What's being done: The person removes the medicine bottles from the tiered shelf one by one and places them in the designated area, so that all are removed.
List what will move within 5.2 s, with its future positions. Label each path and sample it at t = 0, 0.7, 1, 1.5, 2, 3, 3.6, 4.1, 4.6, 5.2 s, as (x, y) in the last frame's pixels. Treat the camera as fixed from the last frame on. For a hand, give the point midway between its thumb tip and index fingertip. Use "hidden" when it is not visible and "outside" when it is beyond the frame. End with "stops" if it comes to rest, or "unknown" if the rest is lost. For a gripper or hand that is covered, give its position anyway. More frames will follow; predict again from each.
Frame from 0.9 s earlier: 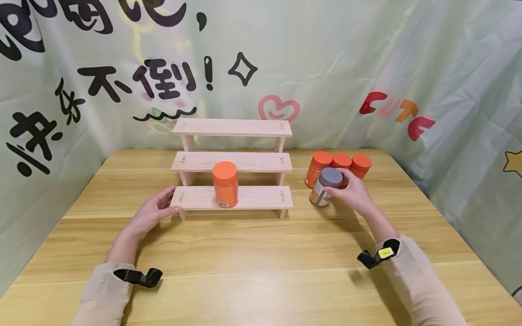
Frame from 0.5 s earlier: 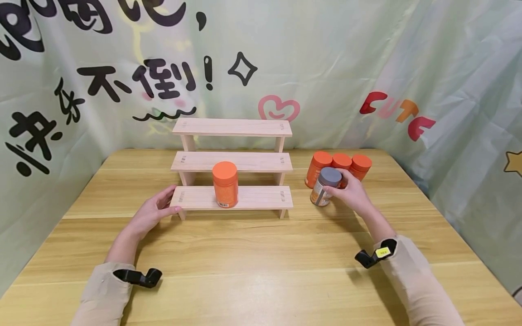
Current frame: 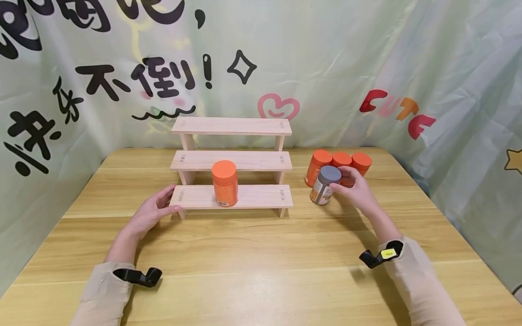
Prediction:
orange medicine bottle: (225, 184) (225, 184) (225, 184) (225, 184) (225, 184) (226, 184) (227, 184) (233, 181) (258, 174) (306, 162)
right hand: (340, 176) (342, 147) (318, 144) (275, 152) (247, 165) (229, 180) (228, 181) (235, 178) (261, 170) (312, 158)

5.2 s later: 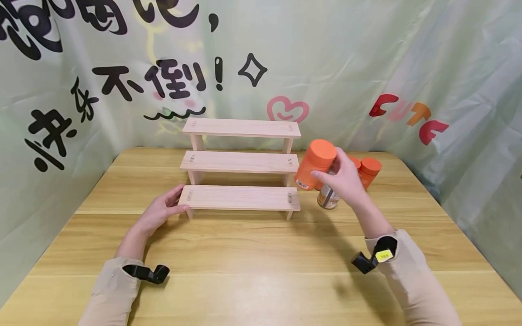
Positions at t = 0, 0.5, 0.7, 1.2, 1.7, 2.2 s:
orange medicine bottle: (315, 165) (362, 166) (372, 171) (370, 181) (361, 189) (356, 192)
right hand: (321, 161) (368, 161) (379, 166) (378, 178) (370, 183) (363, 187)

